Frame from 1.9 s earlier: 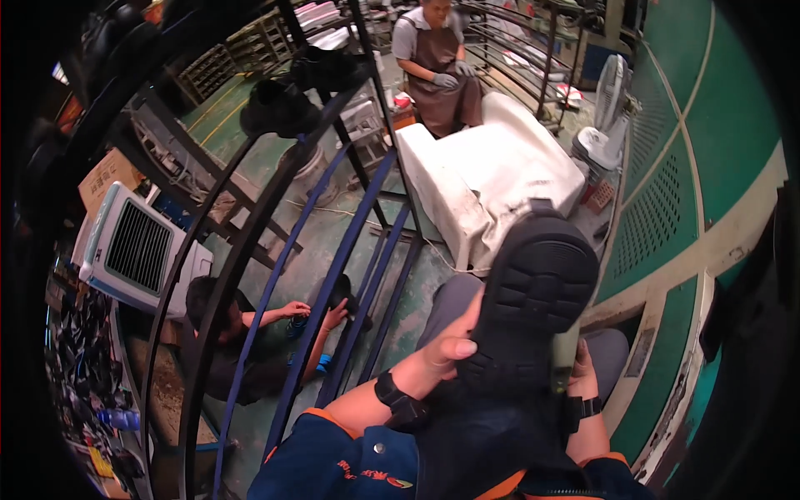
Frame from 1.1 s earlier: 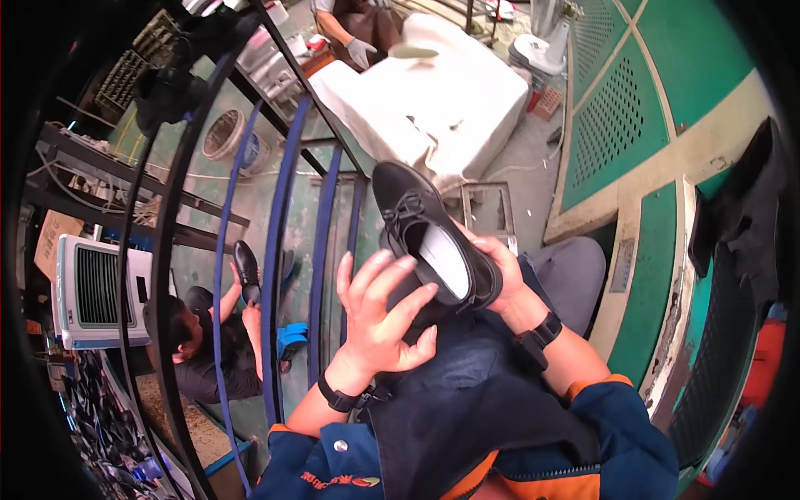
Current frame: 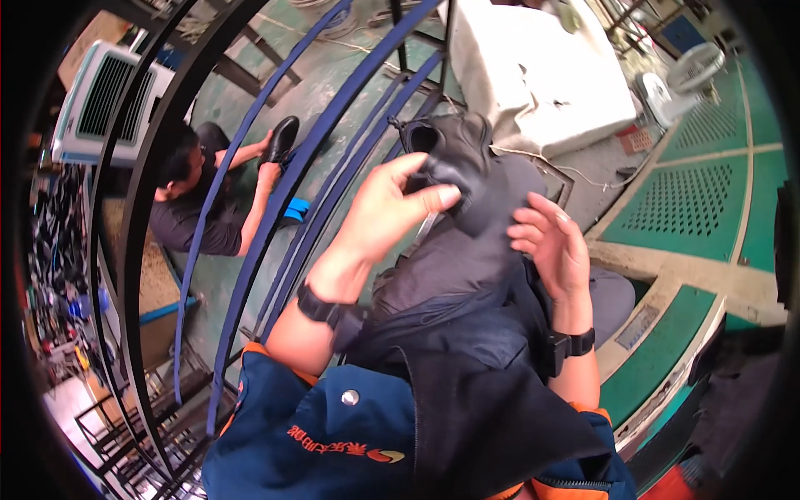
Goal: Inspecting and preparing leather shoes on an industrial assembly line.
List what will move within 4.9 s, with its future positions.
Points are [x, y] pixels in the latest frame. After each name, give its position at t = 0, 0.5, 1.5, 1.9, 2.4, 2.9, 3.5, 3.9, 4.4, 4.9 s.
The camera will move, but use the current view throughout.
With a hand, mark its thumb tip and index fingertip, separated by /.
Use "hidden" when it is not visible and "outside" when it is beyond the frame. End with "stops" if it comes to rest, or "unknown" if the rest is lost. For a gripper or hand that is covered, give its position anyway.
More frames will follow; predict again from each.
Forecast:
black leather lace-up shoe: [452, 169] [378, 204] hidden hidden hidden hidden [344, 191] stops
left hand: [451, 199]/[452, 183] [392, 211]/[381, 204] [496, 156]/[509, 149] [503, 162]/[512, 156] [536, 181]/[543, 172] [542, 186]/[547, 179] [544, 186]/[548, 177] [674, 289]/[686, 274] [563, 336]/[589, 279] [557, 290]/[583, 270]
right hand: [559, 213]/[529, 197] [577, 256]/[559, 249] [715, 353]/[710, 337] [707, 415]/[705, 417] [727, 340]/[730, 341] [695, 390]/[701, 391] [671, 281]/[674, 271] [689, 479]/[697, 465] [650, 270]/[622, 247] [642, 283]/[628, 269]

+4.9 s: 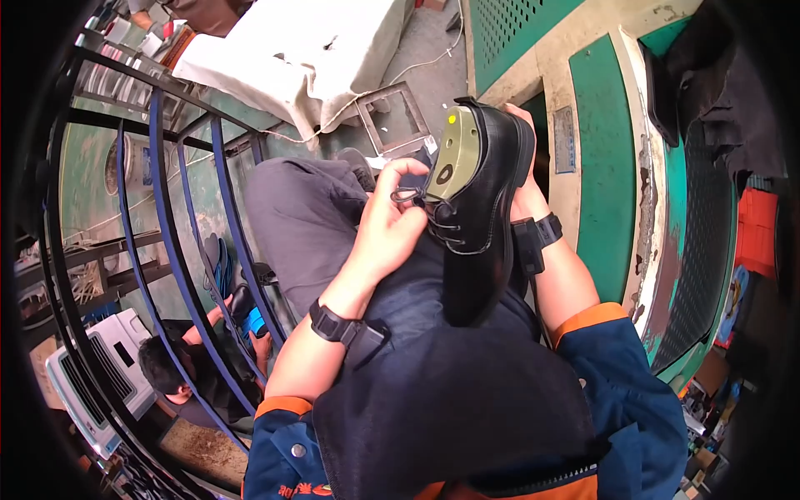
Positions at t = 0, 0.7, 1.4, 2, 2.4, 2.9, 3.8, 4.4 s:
black leather lace-up shoe: [481, 219] [484, 217] [432, 213] [400, 226] [399, 227] [400, 223] [429, 149] [470, 198]
left hand: [420, 212]/[425, 170] [428, 226]/[422, 220] [398, 203]/[422, 206] [380, 116]/[389, 114] [380, 127]/[400, 132] [387, 135]/[414, 137] [357, 133]/[403, 112] [349, 225]/[387, 157]
right hand: [513, 107]/[478, 113] [518, 108]/[482, 113] [470, 111]/[456, 118] [405, 134]/[387, 136] [390, 144]/[381, 150] [397, 152]/[385, 153] [454, 78]/[421, 89] [513, 86]/[471, 68]

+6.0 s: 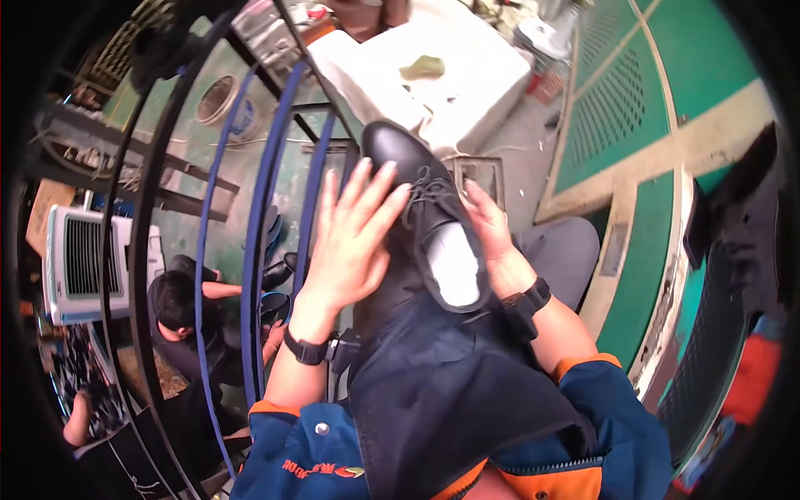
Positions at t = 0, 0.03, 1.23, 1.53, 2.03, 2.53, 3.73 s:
black leather lace-up shoe: [428, 219] [426, 216] [450, 219] [454, 222] [465, 200] [366, 205] [311, 302]
left hand: [363, 240]/[394, 192] [365, 243]/[395, 192] [440, 298]/[438, 283] [456, 303]/[442, 297] [460, 312]/[452, 297] [358, 221]/[357, 209] [362, 277]/[357, 272]
right hand: [466, 184]/[422, 191] [469, 186]/[429, 187] [485, 188]/[466, 177] [487, 193]/[469, 183] [508, 183]/[472, 174] [465, 176]/[444, 172] [486, 205]/[477, 204]

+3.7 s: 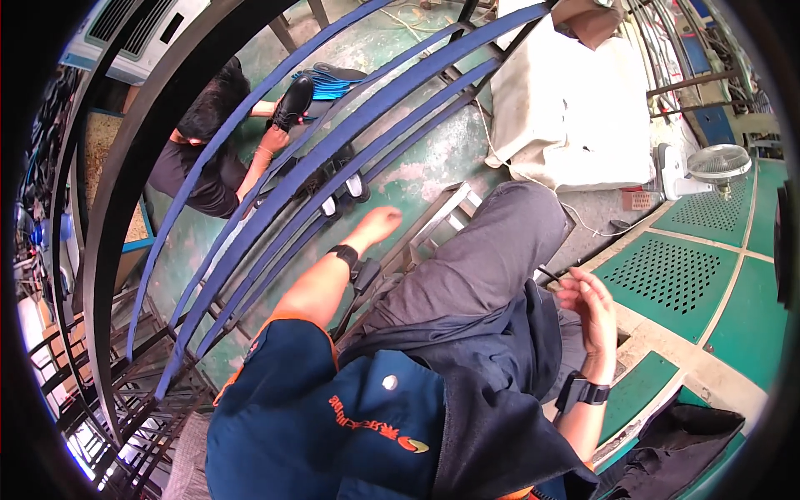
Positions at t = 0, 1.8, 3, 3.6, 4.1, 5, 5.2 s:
black leather lace-up shoe: hidden hidden outside [565, 369] [559, 372] [526, 310] [520, 308]
left hand: [402, 220]/[399, 210] [572, 250]/[577, 246] [668, 380]/[668, 368] [573, 348]/[583, 333] [564, 332]/[586, 322] [562, 274]/[554, 261] [584, 253]/[574, 239]
right hand: [586, 285]/[575, 273] [651, 441]/[649, 446] outside [628, 340]/[619, 323] [616, 351]/[615, 337] [595, 285]/[582, 276] [594, 284]/[579, 272]

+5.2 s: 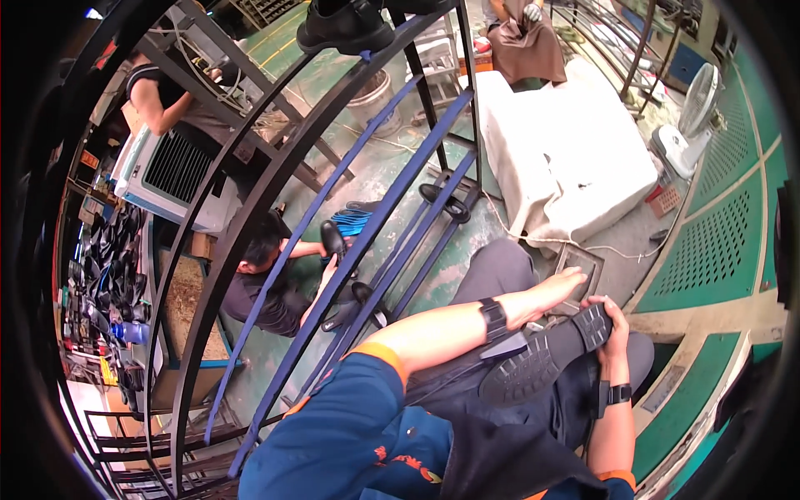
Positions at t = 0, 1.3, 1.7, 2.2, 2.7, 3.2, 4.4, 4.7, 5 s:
black leather lace-up shoe: [545, 355] [566, 351] [567, 353] [600, 323] [588, 338] [588, 339] [590, 348] [589, 357] [567, 362]
left hand: [584, 281]/[580, 273] [597, 312]/[603, 326] [597, 314]/[606, 327] [593, 295]/[612, 299] [579, 305]/[591, 329] [579, 305]/[589, 331] [586, 322]/[590, 339] [580, 344]/[586, 353] [556, 330]/[576, 326]
right hand: [609, 304]/[593, 300] [600, 328]/[585, 319] [599, 331]/[584, 324] [647, 294]/[625, 285] [642, 295]/[624, 287] [639, 294]/[623, 288] [639, 308]/[630, 295] [648, 310]/[640, 292] [645, 306]/[634, 287]

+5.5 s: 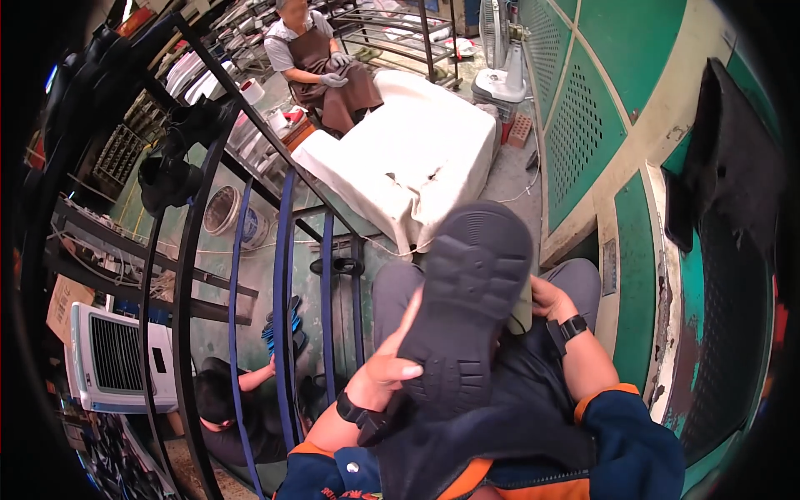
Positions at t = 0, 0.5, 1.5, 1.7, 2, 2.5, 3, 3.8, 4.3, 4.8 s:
black leather lace-up shoe: [465, 306] [403, 319] [407, 285] [395, 291] [387, 297] [386, 298] [390, 297] [361, 345] [352, 384] [338, 394]
olive green shoe last: [520, 310] [379, 193] [379, 193] [379, 193] hidden hidden hidden hidden hidden hidden
left hand: [413, 369]/[435, 306] [390, 367]/[326, 283] [441, 368]/[427, 333] [431, 371]/[420, 335] [421, 376]/[418, 353] [427, 371]/[422, 362] [436, 376]/[422, 367] [364, 338]/[367, 332] [369, 386]/[358, 385] [399, 384]/[394, 375]
right hand: [516, 272]/[492, 281] [430, 206]/[405, 219] [429, 281]/[409, 274] [416, 279]/[405, 262] [405, 284]/[401, 275] [403, 283]/[395, 276] [412, 276]/[396, 280] [456, 266]/[439, 275] [521, 278]/[506, 284] [482, 275]/[474, 279]

